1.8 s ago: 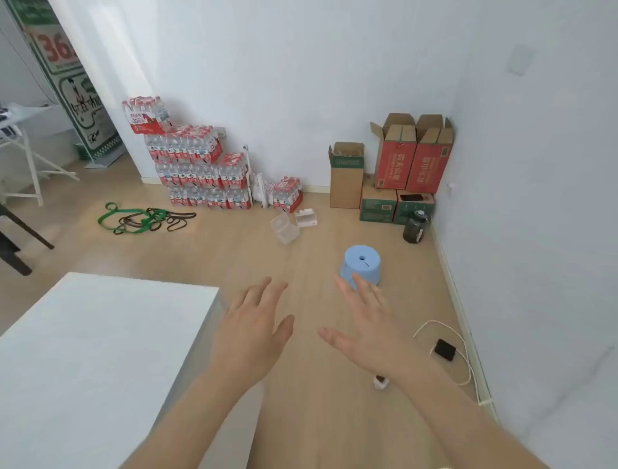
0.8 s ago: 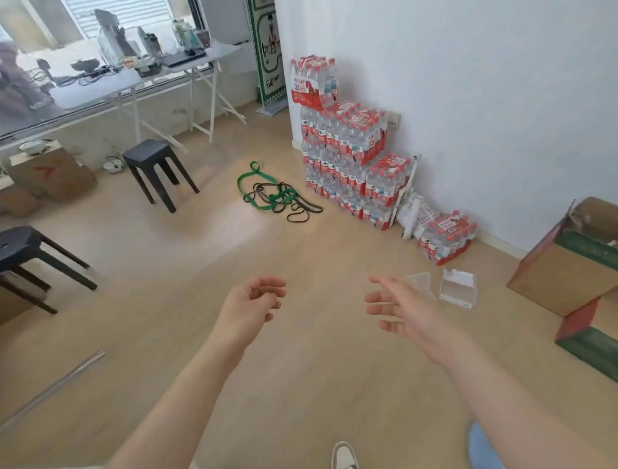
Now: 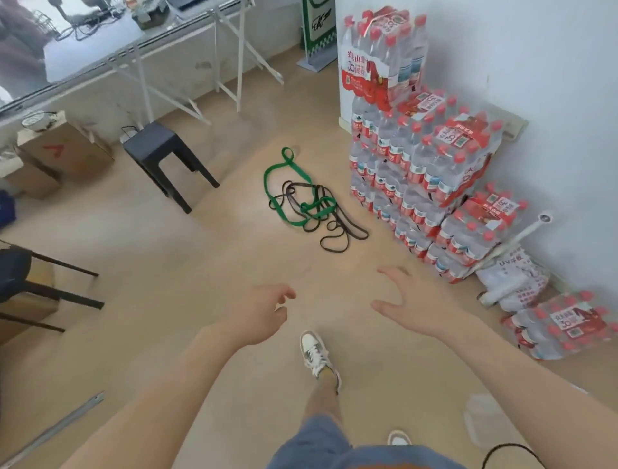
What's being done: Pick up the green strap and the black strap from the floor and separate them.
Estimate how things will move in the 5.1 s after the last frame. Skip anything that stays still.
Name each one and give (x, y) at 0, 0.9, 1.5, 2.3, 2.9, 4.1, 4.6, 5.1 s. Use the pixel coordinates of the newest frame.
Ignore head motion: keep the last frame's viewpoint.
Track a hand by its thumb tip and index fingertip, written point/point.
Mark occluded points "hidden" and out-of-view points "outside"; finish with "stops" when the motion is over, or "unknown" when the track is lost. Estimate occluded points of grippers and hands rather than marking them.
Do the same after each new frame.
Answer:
green strap: (295, 191) (295, 191) (295, 191) (301, 155) outside outside hidden hidden
black strap: (323, 215) (323, 215) (323, 215) (307, 170) (243, 15) outside outside outside
left hand: (283, 303)/(296, 293) (264, 153)/(268, 150) (303, 196)/(293, 188) (303, 147)/(307, 151) outside outside unknown
right hand: (372, 297)/(378, 264) (293, 165)/(306, 158) (319, 209)/(338, 198) (309, 154)/(310, 148) outside outside unknown

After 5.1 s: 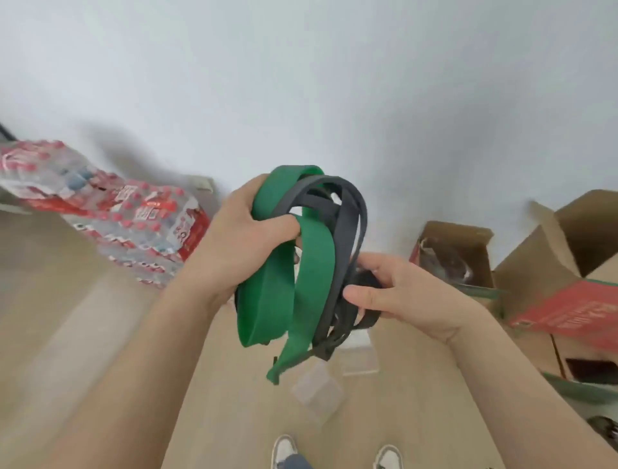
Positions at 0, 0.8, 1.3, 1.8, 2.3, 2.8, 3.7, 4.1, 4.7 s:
green strap: (285, 266) outside outside outside outside outside outside outside outside
black strap: (340, 266) outside outside outside outside outside outside outside outside
left hand: (300, 227)/(313, 193) outside outside outside/(304, 464) outside/(316, 467) outside/(330, 458) outside/(325, 463) outside outside
right hand: (337, 292)/(324, 267) outside outside (319, 453)/(310, 450) (349, 416)/(338, 404) (346, 420)/(334, 405) outside outside/(314, 457) outside

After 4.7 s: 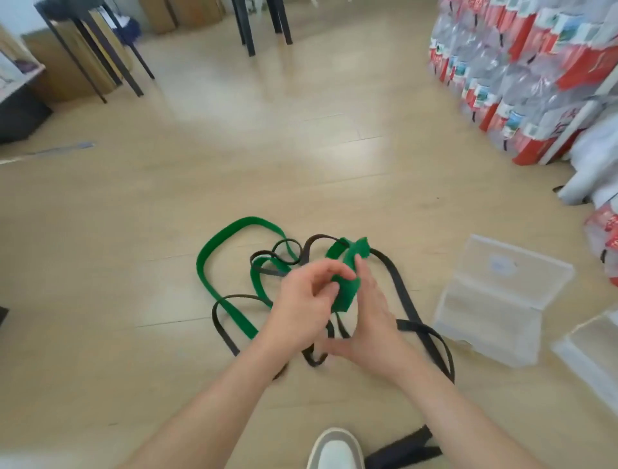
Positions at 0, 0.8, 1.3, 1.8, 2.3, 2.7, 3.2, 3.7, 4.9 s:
green strap: (323, 276) (255, 292) (78, 229) (172, 347) (159, 350) (160, 344) (147, 349) stops
black strap: (372, 324) (372, 324) (372, 324) (372, 324) (372, 324) (339, 333) (347, 326) (362, 334) (373, 328)
left hand: (329, 285)/(355, 280) (199, 392)/(236, 284) outside (110, 364)/(115, 320) (238, 372)/(252, 346) (186, 358)/(197, 335) (295, 364)/(294, 308) (380, 369)/(354, 319) (277, 305)/(322, 315)
right hand: (314, 342)/(354, 257) (186, 193)/(153, 212) (103, 376)/(81, 319) (260, 396)/(254, 352) (299, 401)/(266, 379) (329, 350)/(331, 351) (380, 368)/(408, 325) (381, 340)/(380, 291) (449, 335)/(440, 345)

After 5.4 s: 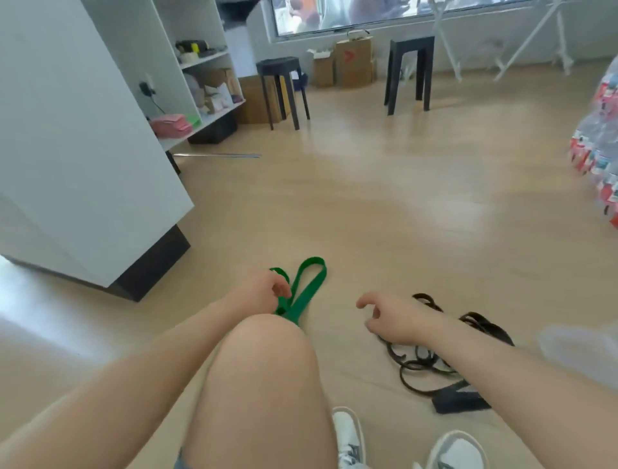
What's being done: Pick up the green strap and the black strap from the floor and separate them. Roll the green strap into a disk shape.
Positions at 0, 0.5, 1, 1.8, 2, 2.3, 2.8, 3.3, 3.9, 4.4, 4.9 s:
green strap: (299, 290) (299, 290) (297, 297) (295, 274) (289, 241) (310, 235) (384, 284) (335, 301) (334, 269) (330, 279) (325, 262)
left hand: (265, 296)/(291, 293) (296, 339)/(294, 309) (320, 358)/(341, 337) (279, 260)/(292, 250) (280, 208)/(293, 198) (310, 140)/(328, 135) (332, 233)/(332, 213) (276, 248)/(273, 223) (311, 190)/(321, 176) (322, 181)/(339, 151) (323, 246)/(319, 191)
right hand: (368, 319)/(357, 303) (382, 346)/(389, 315) (358, 339)/(355, 321) (366, 298)/(364, 299) (360, 260)/(360, 265) (310, 224)/(311, 216) (419, 228)/(401, 230) (385, 236)/(387, 233) (397, 219)/(386, 201) (323, 254)/(331, 218) (332, 211)/(330, 216)

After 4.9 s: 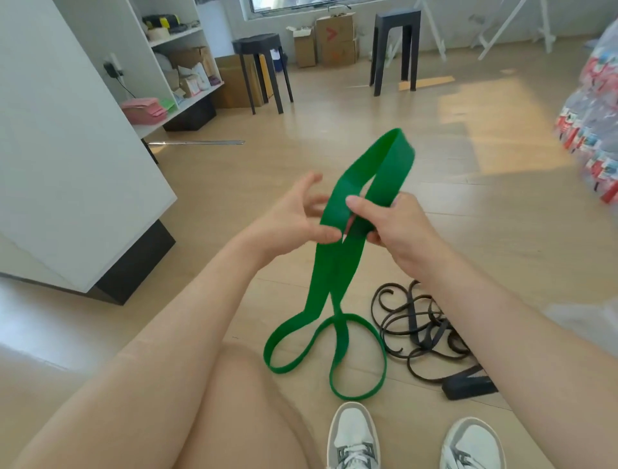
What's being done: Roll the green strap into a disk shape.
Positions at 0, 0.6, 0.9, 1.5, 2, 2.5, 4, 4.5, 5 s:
green strap: (343, 256) (328, 256) (320, 260) (345, 247) (349, 289) (337, 300) (401, 272) (444, 273) (412, 261)
left hand: (338, 237)/(329, 176) (306, 168)/(309, 167) (268, 179)/(271, 182) (241, 192)/(250, 207) (250, 199)/(258, 210) (265, 147)/(265, 234) (409, 145)/(411, 143) (457, 143)/(456, 154) (428, 134)/(426, 135)
right hand: (346, 198)/(345, 203) (323, 290)/(319, 260) (352, 246)/(343, 252) (368, 245)/(345, 231) (390, 303)/(377, 280) (319, 241)/(305, 264) (412, 160)/(400, 153) (450, 169)/(417, 181) (437, 153)/(431, 147)

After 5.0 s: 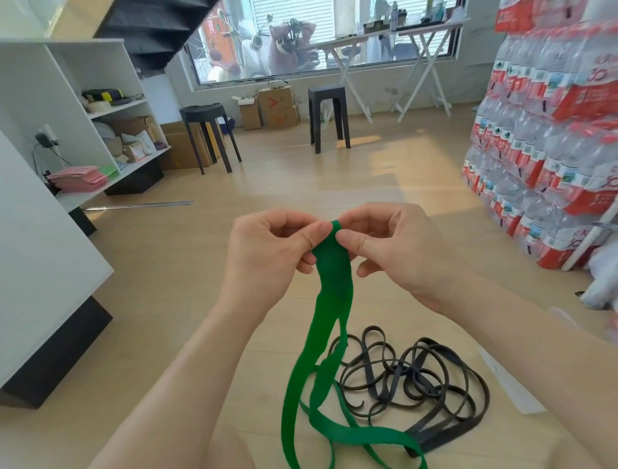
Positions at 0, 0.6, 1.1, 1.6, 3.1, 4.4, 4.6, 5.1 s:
green strap: (326, 338) (328, 344) (351, 351) (354, 352) (324, 364) (357, 367) (336, 360) (319, 367)
left hand: (325, 223)/(324, 224) (319, 242)/(324, 232) (330, 249)/(338, 242) (335, 262)/(351, 245) (315, 264)/(316, 251) (337, 305)/(343, 265) (331, 270)/(321, 250) (324, 275)/(320, 256)
right hand: (337, 237)/(332, 232) (327, 243)/(325, 235) (341, 247)/(342, 247) (340, 253)/(337, 248) (326, 266)/(322, 265) (327, 278)/(322, 286) (332, 256)/(325, 258) (323, 257)/(315, 268)

